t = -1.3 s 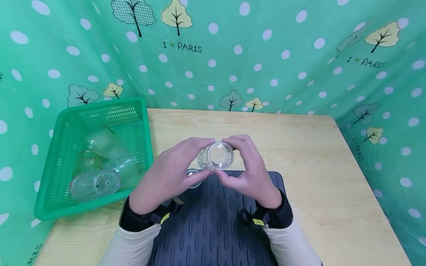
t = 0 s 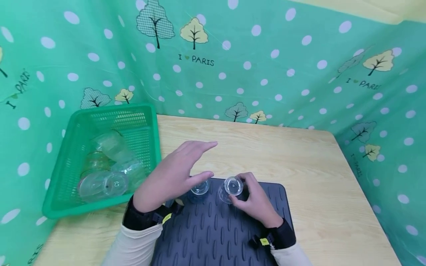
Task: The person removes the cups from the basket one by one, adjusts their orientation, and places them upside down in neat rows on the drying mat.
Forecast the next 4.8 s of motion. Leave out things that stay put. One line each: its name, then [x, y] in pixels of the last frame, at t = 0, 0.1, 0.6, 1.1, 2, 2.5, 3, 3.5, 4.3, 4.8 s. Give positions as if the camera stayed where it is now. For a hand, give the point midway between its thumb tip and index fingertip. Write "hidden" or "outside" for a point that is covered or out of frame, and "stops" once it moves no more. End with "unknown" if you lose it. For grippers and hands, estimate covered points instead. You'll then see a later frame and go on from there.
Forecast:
left hand: [212, 159] [213, 159] [216, 163] [216, 165] [210, 163] [152, 133] [123, 137] [123, 144] [131, 149] unknown

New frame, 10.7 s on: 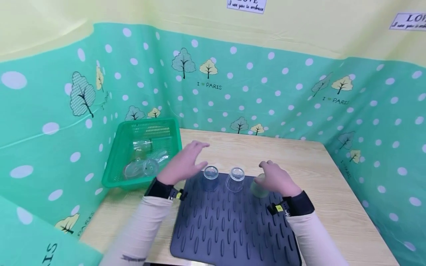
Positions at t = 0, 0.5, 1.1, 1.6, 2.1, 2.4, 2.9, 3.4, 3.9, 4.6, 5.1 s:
smooth green transparent glass: [142, 146] [142, 146] [142, 146] [147, 144] [147, 143] [146, 143] [152, 132] [222, 146] [218, 162] [216, 162] [209, 187]
left hand: [205, 152] [151, 130] [136, 146] [140, 146] [144, 144] [145, 141] [154, 131] [225, 139] [221, 152] [215, 139] [213, 135]
right hand: [256, 175] [250, 173] [228, 163] [228, 157] [226, 158] [226, 157] [232, 152] [242, 139] [229, 149] [224, 150] [214, 175]

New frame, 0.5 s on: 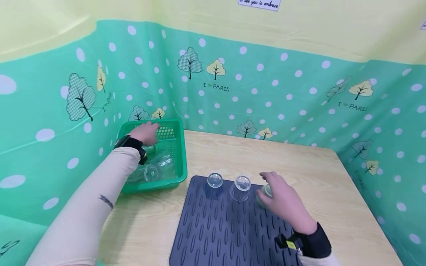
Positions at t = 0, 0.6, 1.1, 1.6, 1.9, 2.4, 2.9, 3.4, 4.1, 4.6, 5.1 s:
smooth green transparent glass: [148, 150] [148, 150] [150, 146] [151, 145] [150, 145] [156, 134] [228, 153] [223, 170] [221, 169] [213, 196] [213, 214]
left hand: [154, 132] [139, 149] [143, 148] [147, 146] [148, 144] [157, 133] [232, 148] [228, 162] [222, 146] stops
right hand: [257, 184] [235, 174] [234, 167] [233, 167] [233, 167] [239, 161] [251, 148] [236, 159] [231, 158] [219, 185] [214, 205]

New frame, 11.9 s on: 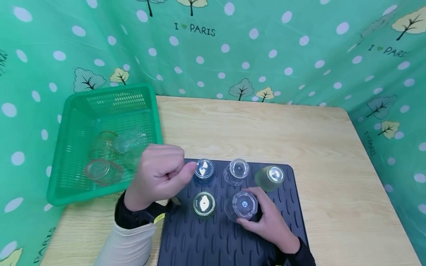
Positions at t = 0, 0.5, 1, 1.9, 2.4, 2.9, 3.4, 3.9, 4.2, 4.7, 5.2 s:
amber transparent glass: [104, 146] [104, 146] [104, 146] [104, 146] [104, 146] [123, 146] [124, 146] [124, 149] [117, 158] [124, 102] [290, 213]
left hand: [174, 175] [181, 174] [188, 176] [108, 127] [102, 147] [106, 141] [106, 142] [108, 148] [103, 148] [116, 96] [242, 184]
right hand: [238, 206] [239, 209] [240, 209] [239, 214] [243, 207] [244, 205] [245, 205] [248, 209] [270, 213] [303, 188] [272, 190]

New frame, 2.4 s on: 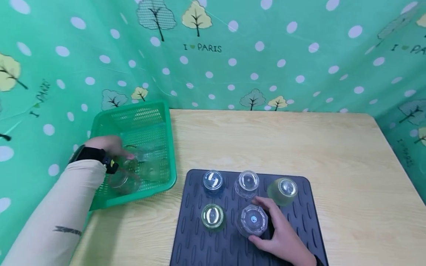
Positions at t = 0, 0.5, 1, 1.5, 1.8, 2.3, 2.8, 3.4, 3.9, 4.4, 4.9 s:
amber transparent glass: [126, 159] [136, 158] [137, 158] [136, 161] [129, 169] [121, 127] [246, 227] [241, 200] [232, 204] [229, 211] [227, 211]
left hand: [122, 157] [125, 152] [125, 153] [126, 158] [122, 158] [127, 115] [233, 199] [230, 193] [221, 192] [209, 203] [210, 200]
right hand: [250, 219] [251, 217] [252, 217] [254, 221] [274, 227] [302, 204] [258, 207] [244, 208] [234, 209] [228, 214] [226, 212]

